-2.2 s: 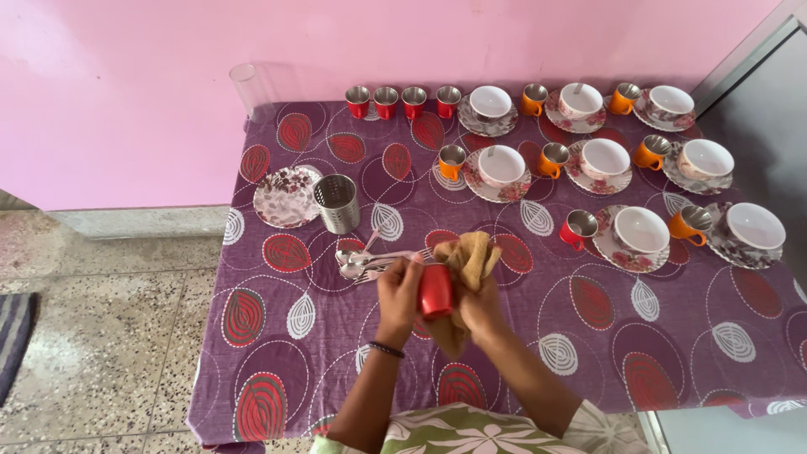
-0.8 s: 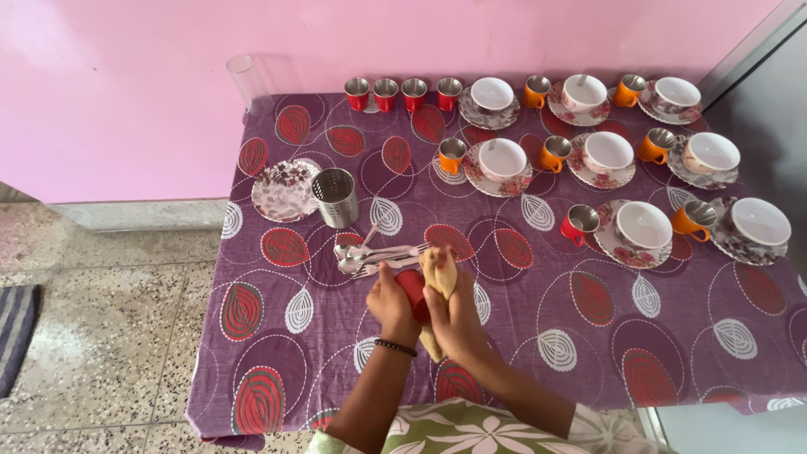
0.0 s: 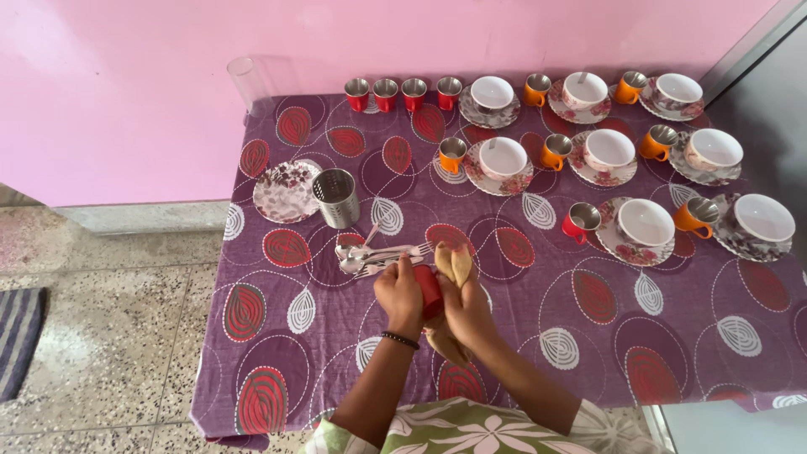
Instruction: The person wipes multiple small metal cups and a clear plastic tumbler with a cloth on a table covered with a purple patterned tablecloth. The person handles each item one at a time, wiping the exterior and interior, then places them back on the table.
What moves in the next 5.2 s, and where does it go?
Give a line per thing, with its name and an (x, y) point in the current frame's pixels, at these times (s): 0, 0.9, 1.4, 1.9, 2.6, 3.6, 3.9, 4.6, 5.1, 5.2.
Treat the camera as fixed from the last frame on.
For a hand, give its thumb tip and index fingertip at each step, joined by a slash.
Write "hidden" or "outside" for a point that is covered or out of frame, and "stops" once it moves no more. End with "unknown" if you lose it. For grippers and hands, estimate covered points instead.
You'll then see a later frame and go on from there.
red metal cup: (427, 290) (419, 267) (429, 276) (421, 283) (414, 281) (444, 280) (414, 266) (429, 267) (414, 259) (404, 271)
tan cloth: (453, 277) (485, 252) (461, 294) (453, 287) (443, 288) (478, 251) (474, 255) (452, 317) (436, 299) (435, 295)
left hand: (402, 255)/(411, 281) (434, 291)/(410, 237) (438, 288)/(433, 260) (409, 250)/(420, 272) (398, 241)/(421, 278) (442, 285)/(425, 249) (410, 255)/(401, 263) (422, 259)/(438, 255) (412, 255)/(423, 258) (399, 252)/(414, 255)
right hand: (444, 279)/(453, 255) (487, 253)/(492, 224) (459, 296)/(448, 272) (438, 313)/(433, 288) (436, 308)/(423, 289) (479, 254)/(466, 245) (462, 260)/(462, 240) (445, 299)/(425, 278) (417, 314)/(415, 282) (425, 299)/(418, 275)

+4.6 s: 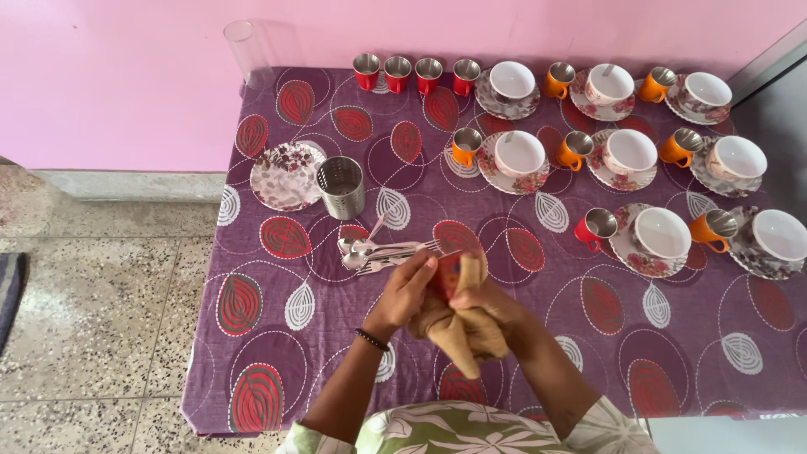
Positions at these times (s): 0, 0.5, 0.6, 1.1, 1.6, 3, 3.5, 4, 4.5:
red metal cup: (446, 275) (426, 256) (414, 267) (391, 243) (402, 235) outside outside (327, 26) (327, 26)
tan cloth: (462, 322) (443, 297) (442, 293) (455, 291) (444, 283) stops
left hand: (433, 258)/(450, 254) (423, 253)/(434, 256) (409, 249)/(424, 253) (382, 243)/(391, 259) (409, 250)/(399, 251) (321, 94)/(320, 94) (319, 81)/(317, 81) (308, 73)/(295, 73) (269, 43)/(210, 37)
right hand: (456, 303)/(435, 277) (423, 315)/(422, 279) (432, 300)/(425, 272) (451, 290)/(458, 246) (439, 248)/(430, 250) (340, 92)/(347, 106) (333, 87)/(336, 99) (333, 92)/(334, 92) (336, 92)/(334, 86)

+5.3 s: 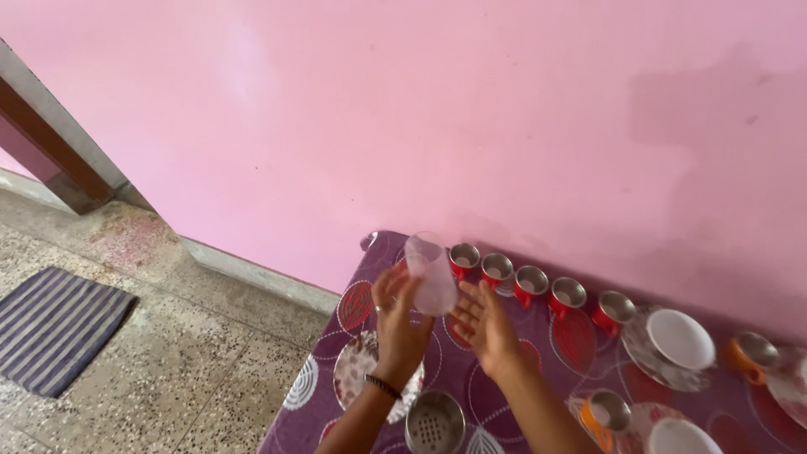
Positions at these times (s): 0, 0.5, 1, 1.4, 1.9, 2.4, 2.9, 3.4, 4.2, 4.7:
clear plastic tumbler: (430, 274) outside outside outside outside outside outside outside outside outside
left hand: (438, 311)/(425, 276) outside/(491, 443) outside outside outside outside outside outside outside outside
right hand: (482, 283)/(460, 285) outside/(529, 407) outside outside outside outside outside outside outside outside

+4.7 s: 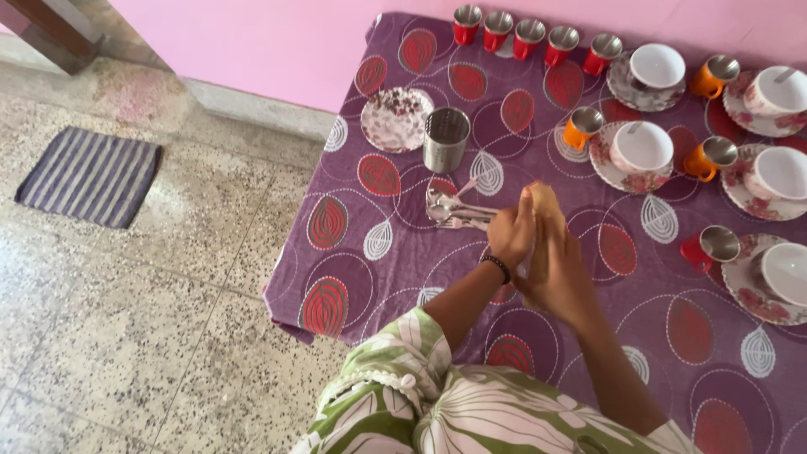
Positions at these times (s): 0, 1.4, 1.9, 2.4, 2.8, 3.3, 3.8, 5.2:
tan cloth: (545, 221) (532, 246) (517, 217) (538, 292) (516, 276) (541, 289) (531, 300) (579, 272)
clear plastic tumbler: (536, 252) (513, 244) (490, 244) (505, 258) (506, 274) (519, 269) (529, 263) (503, 257)
left hand: (525, 193)/(528, 218) (473, 188)/(473, 219) (465, 194)/(473, 227) (447, 207)/(468, 231) (504, 223)/(490, 240) (498, 200)/(492, 233) (567, 229)/(525, 244) (511, 282)/(510, 226)
right hand: (512, 278)/(549, 213) (518, 272)/(534, 203) (492, 294)/(505, 221) (534, 285)/(516, 229) (508, 312)/(521, 251) (541, 267)/(524, 227) (555, 258)/(534, 247) (574, 271)/(598, 238)

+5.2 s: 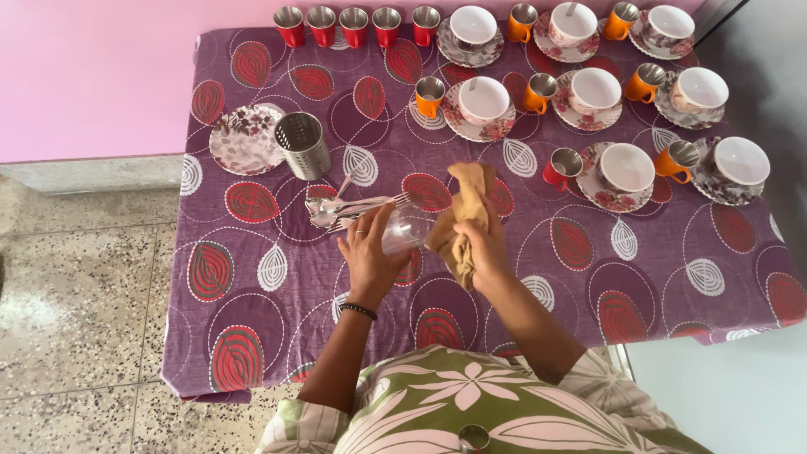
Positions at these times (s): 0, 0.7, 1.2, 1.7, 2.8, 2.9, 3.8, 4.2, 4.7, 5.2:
tan cloth: (464, 223) (435, 259) (442, 259) (428, 288) (439, 249) (425, 257) (404, 310) (393, 275) (402, 309) (400, 296)
clear plastic tumbler: (396, 233) (388, 229) (393, 229) (377, 237) (365, 233) (367, 230) (393, 232) (356, 231) (377, 242) (371, 246)
left hand: (412, 254)/(391, 203) (412, 254)/(418, 219) (413, 258)/(392, 199) (351, 215)/(346, 208) (323, 224)/(353, 207) (325, 218)/(356, 202) (371, 200)/(370, 203) (323, 216)/(365, 207) (351, 209)/(354, 220) (337, 219)/(363, 222)
right hand: (458, 224)/(470, 188) (420, 289)/(414, 255) (434, 253)/(426, 242) (428, 277)/(405, 254) (481, 226)/(468, 201) (455, 237)/(441, 219) (416, 293)/(393, 235) (390, 274)/(386, 262) (398, 289)/(380, 239) (390, 289)/(380, 258)

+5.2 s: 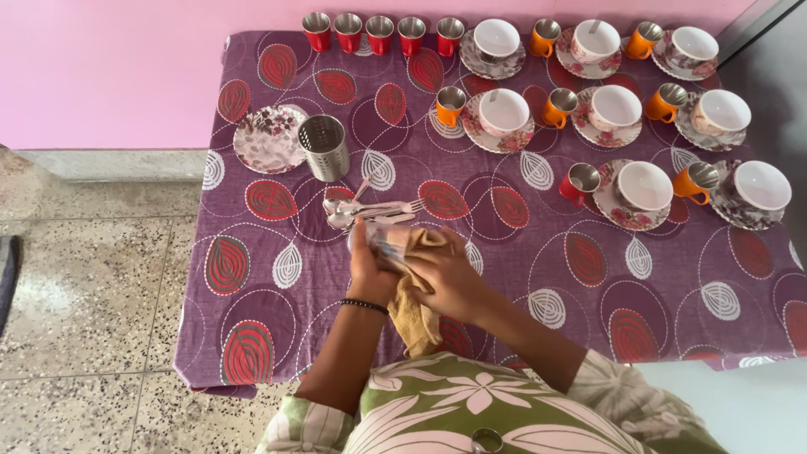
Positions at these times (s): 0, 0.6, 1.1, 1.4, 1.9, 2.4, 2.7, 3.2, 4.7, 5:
tan cloth: (416, 296) (427, 305) (403, 322) (398, 320) (403, 322) (399, 324) (404, 313) (401, 317) (403, 323) (406, 321)
clear plastic tumbler: (388, 246) (402, 239) (404, 236) (398, 232) (400, 240) (385, 235) (387, 225) (397, 228) (403, 243) (406, 242)
left hand: (357, 217)/(381, 222) (374, 212)/(370, 231) (367, 198)/(377, 194) (373, 185)/(367, 197) (363, 206)/(388, 201) (356, 201)/(370, 207) (359, 207)/(355, 208) (386, 204)/(370, 204) (393, 213)/(378, 213) (384, 219)/(376, 217)
right hand: (406, 289)/(398, 258) (431, 268)/(405, 249) (397, 283)/(380, 213) (405, 261)/(377, 228) (391, 293)/(384, 219) (403, 273)/(399, 249) (411, 247)/(409, 235) (408, 270)/(389, 229) (400, 284)/(397, 240) (405, 278)/(393, 231)

